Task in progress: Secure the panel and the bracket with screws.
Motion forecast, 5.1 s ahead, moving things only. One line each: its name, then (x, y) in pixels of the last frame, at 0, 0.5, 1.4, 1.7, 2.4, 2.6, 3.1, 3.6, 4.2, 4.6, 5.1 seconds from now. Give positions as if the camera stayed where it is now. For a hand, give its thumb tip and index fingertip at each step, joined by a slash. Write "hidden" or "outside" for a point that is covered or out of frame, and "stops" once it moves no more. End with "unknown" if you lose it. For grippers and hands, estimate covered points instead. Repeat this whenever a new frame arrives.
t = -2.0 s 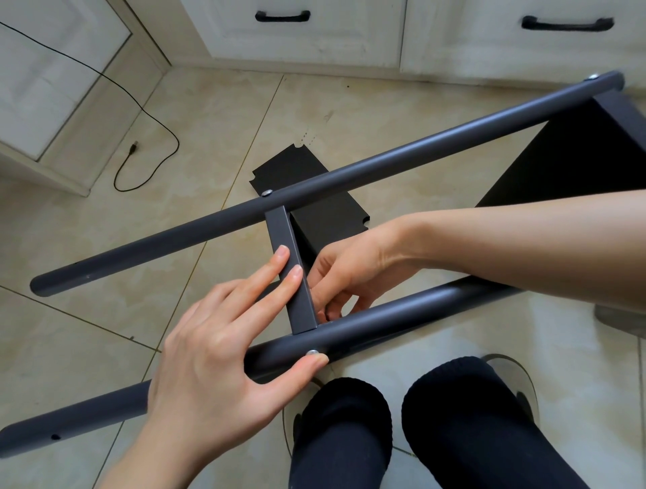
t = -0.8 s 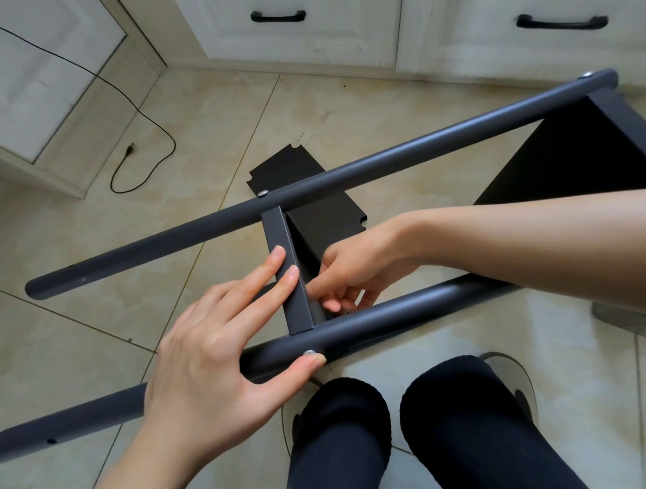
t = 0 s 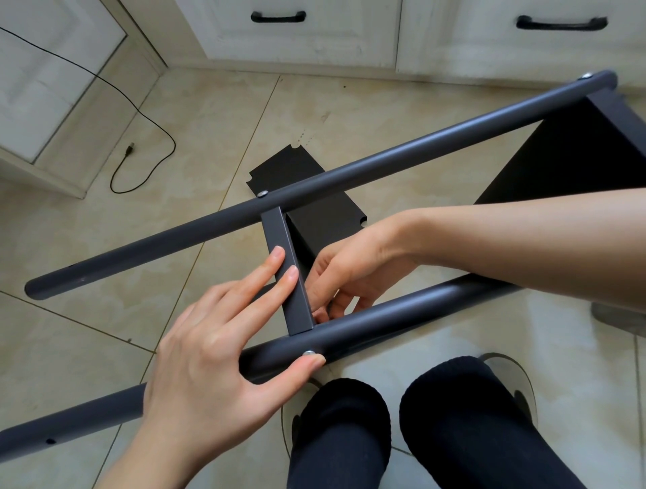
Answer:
black metal shelf rack: (299, 277) (298, 277) (298, 278) (298, 278) (297, 277) (298, 277) (297, 293) (306, 304) (308, 308) (260, 218) (391, 130)
left hand: (316, 355)/(296, 268) (316, 353)/(296, 270) (318, 352)/(295, 268) (317, 352)/(294, 268) (315, 350)/(293, 269) (316, 352)/(293, 268) (320, 357)/(298, 267) (202, 372)/(207, 343) (151, 332)/(163, 302) unknown
right hand: (308, 314)/(320, 324) (309, 316)/(321, 325) (313, 316)/(323, 327) (313, 317)/(317, 330) (312, 316)/(314, 328) (310, 318)/(308, 329) (317, 288)/(326, 310) (359, 326)/(380, 322) (340, 288)/(343, 267) (444, 73)/(423, 98) outside/(625, 70)

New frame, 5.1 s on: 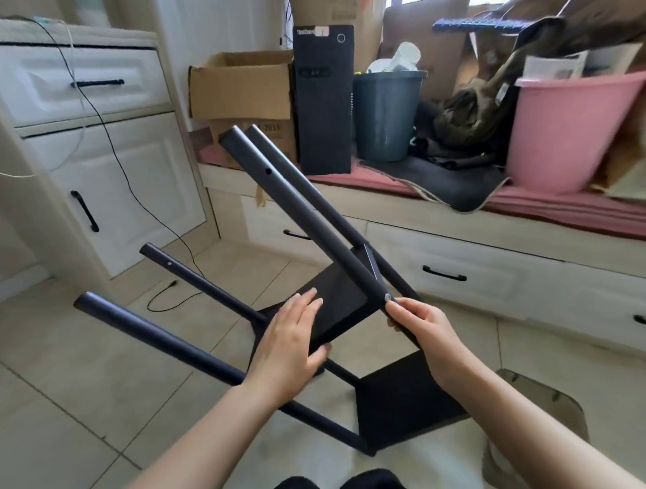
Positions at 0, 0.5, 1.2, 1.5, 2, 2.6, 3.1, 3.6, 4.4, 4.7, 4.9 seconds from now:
black metal shelf rack: (321, 313) (339, 309) (390, 317) (396, 318) (398, 323) (399, 320) (399, 312) (416, 310) (462, 322) (468, 318) (465, 317)
left hand: (329, 338)/(320, 292) (333, 342)/(350, 292) (364, 354)/(401, 314) (387, 368)/(409, 344) (294, 354)/(307, 361) (344, 324)/(334, 320) (355, 324)/(336, 324) (376, 328)/(353, 326) (442, 387)/(449, 377) (466, 384)/(482, 352) (443, 364)/(485, 332)
right hand: (385, 304)/(376, 311) (428, 300)/(414, 320) (482, 334)/(469, 337) (497, 351)/(482, 343) (489, 338)/(505, 335) (488, 307)/(491, 318) (482, 301)/(485, 313) (411, 346)/(409, 319) (525, 339)/(528, 314) (526, 338)/(538, 316) (529, 340)/(538, 318)

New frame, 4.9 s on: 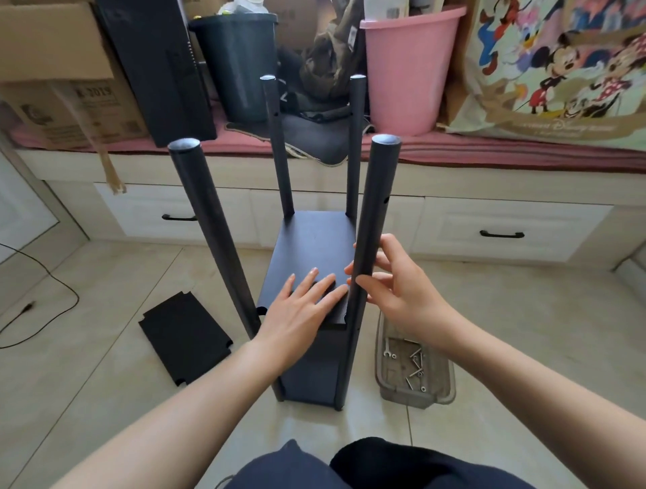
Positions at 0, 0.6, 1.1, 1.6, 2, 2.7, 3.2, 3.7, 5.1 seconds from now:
black metal shelf rack: (311, 267) (290, 268) (287, 267) (295, 267) (294, 266) (302, 267) (301, 271) (303, 270) (287, 261)
left hand: (313, 316)/(344, 276) (288, 314)/(324, 280) (331, 335)/(319, 286) (329, 333)/(319, 283) (328, 332)/(318, 284) (328, 331)/(314, 292) stops
right hand: (360, 276)/(356, 254) (321, 281)/(321, 257) (316, 277)/(317, 264) (379, 325)/(375, 321) (388, 382)/(392, 375) (386, 404)/(378, 408) (397, 407)/(395, 401) (398, 414)/(394, 413) (332, 337)/(335, 345)

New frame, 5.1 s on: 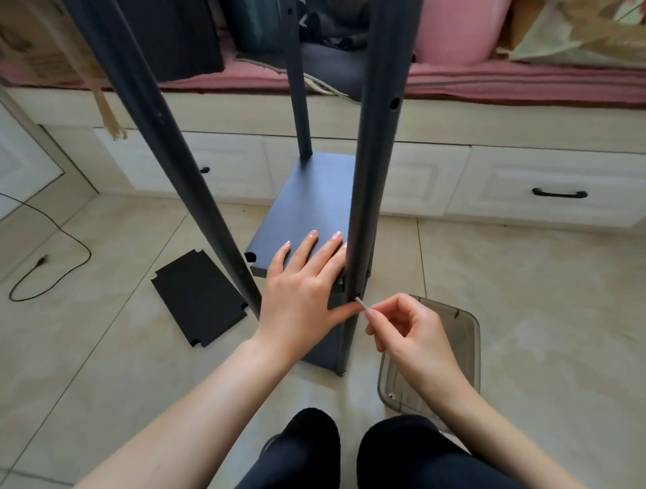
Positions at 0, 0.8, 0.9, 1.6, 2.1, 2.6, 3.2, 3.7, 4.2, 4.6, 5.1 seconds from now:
left hand: (359, 303)/(342, 250) (308, 298)/(311, 302) (316, 297)/(317, 301) (340, 278)/(353, 279) (339, 280)/(356, 285) (338, 279)/(358, 283) (339, 276)/(352, 277) (341, 289)/(342, 276) (364, 312)/(346, 252) (365, 297)/(352, 242) (362, 292)/(351, 248)
right hand: (367, 310)/(370, 320) (355, 314)/(373, 318) (358, 312)/(375, 319) (361, 316)/(366, 312) (366, 306)/(367, 303) (357, 305)/(364, 302) (354, 300)/(349, 270) (352, 299)/(346, 268) (353, 300)/(362, 260) (366, 252)/(361, 254) (351, 249)/(344, 250)

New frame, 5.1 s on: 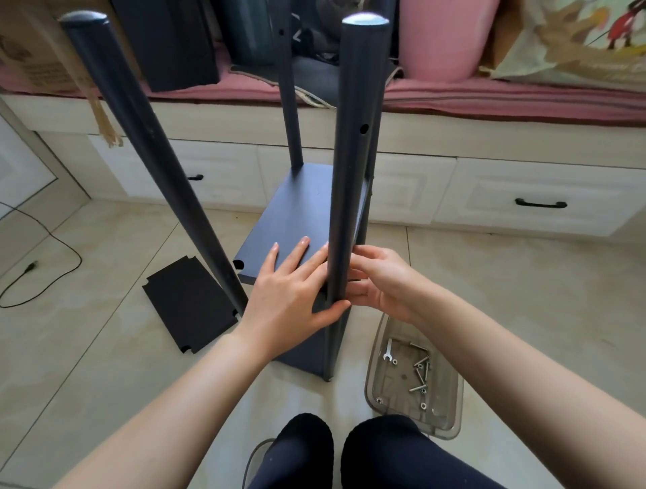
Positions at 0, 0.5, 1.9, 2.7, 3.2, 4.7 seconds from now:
black metal shelf rack: (301, 224) (314, 227) (321, 225) (313, 227) (293, 226) (144, 333)
left hand: (347, 297)/(337, 255) (341, 294)/(333, 259) (341, 287)/(332, 254) (351, 299)/(337, 257) (336, 297)/(326, 258) (159, 390)/(156, 364)
right hand: (337, 256)/(331, 257) (411, 368)/(405, 365) (406, 360)/(400, 354) (371, 296)/(366, 296) (330, 283)/(325, 292) (195, 341)/(196, 345)

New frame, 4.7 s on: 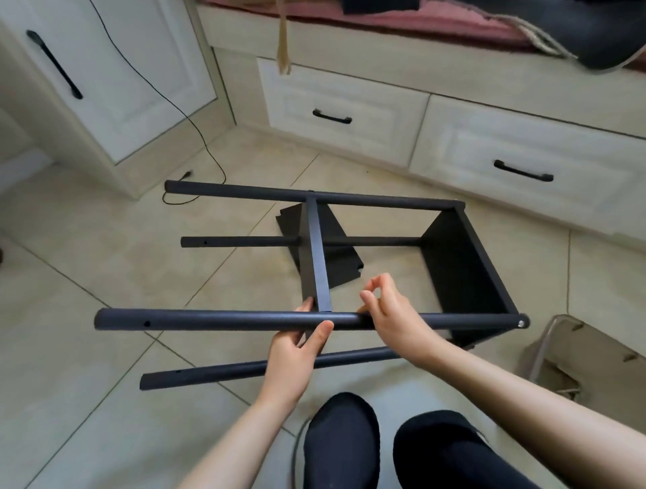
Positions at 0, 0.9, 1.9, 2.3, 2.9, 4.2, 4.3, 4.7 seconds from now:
black metal shelf rack: (318, 264) (312, 280) (314, 278) stops
small silver nut: (365, 291) (349, 316) hidden hidden hidden hidden hidden hidden
left hand: (331, 324)/(316, 297) (318, 341)/(309, 366) (322, 349)/(322, 308) (326, 349)/(324, 311) stops
right hand: (362, 288)/(364, 293) (348, 312)/(348, 317) (339, 327)/(340, 330) (335, 323)/(331, 323) (322, 332)/(325, 332) (321, 337)/(329, 337) stops

